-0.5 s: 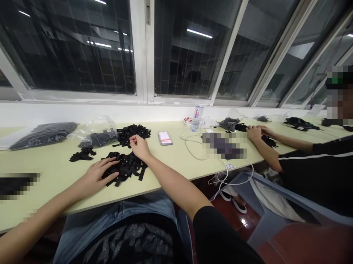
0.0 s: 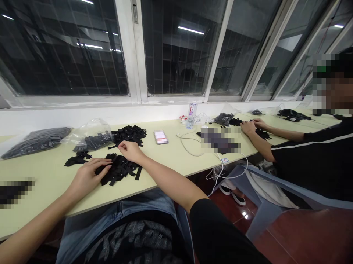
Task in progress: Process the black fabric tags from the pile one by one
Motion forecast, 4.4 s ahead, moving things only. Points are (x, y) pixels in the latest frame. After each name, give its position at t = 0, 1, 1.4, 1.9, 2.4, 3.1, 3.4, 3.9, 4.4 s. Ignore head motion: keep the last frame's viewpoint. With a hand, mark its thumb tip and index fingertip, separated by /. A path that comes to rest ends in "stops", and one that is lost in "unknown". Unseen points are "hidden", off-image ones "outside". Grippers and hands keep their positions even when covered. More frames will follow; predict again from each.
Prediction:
left hand: (111, 168)/(113, 165) (111, 150)/(108, 154) (109, 151)/(105, 151) (113, 154)/(110, 154) (112, 154)/(109, 154) (113, 155)/(112, 153) (112, 156)/(115, 152) (116, 156)/(116, 153) (115, 154)/(114, 153)
right hand: (120, 148)/(118, 150) (116, 151)/(117, 148) (120, 150)/(118, 146) (117, 153)/(115, 153) (116, 152)/(116, 152) (117, 153)/(114, 156) (117, 154)/(114, 158) (117, 155)/(115, 156) (117, 153)/(115, 154)

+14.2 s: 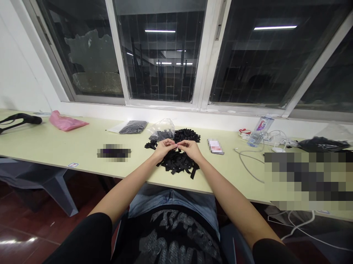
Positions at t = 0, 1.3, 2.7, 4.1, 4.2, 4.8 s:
black fabric tag: (178, 145) (177, 143) (177, 146) (177, 144) (185, 139) hidden
left hand: (177, 145)/(174, 144) (176, 145)/(173, 145) (177, 146)/(172, 144) (177, 144)/(174, 143) (176, 143)/(174, 144) (183, 145)/(185, 145)
right hand: (178, 146)/(177, 145) (179, 143)/(179, 141) (178, 147)/(177, 146) (179, 144)/(180, 144) (183, 137)/(185, 138) (216, 136)/(214, 138)

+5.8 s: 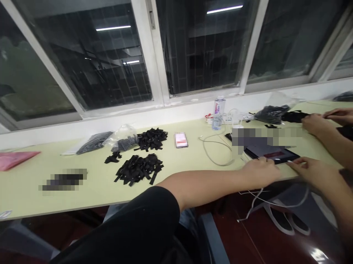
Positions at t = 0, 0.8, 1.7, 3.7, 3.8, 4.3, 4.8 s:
white charging cable: (287, 206) (294, 203) (291, 203) (283, 201) (278, 203) (207, 168) (253, 191)
left hand: (270, 171)/(271, 171) (279, 175)/(285, 178) (274, 176)/(282, 174) (287, 175)/(292, 168) (285, 174)/(285, 169) (148, 121)/(150, 127) (234, 174)/(233, 168)
right hand: (287, 160)/(295, 167) (289, 164)/(296, 168) (288, 163)/(292, 166) (279, 160)/(283, 157) (269, 156)/(275, 154) (274, 150)/(267, 147) (254, 191)/(268, 189)

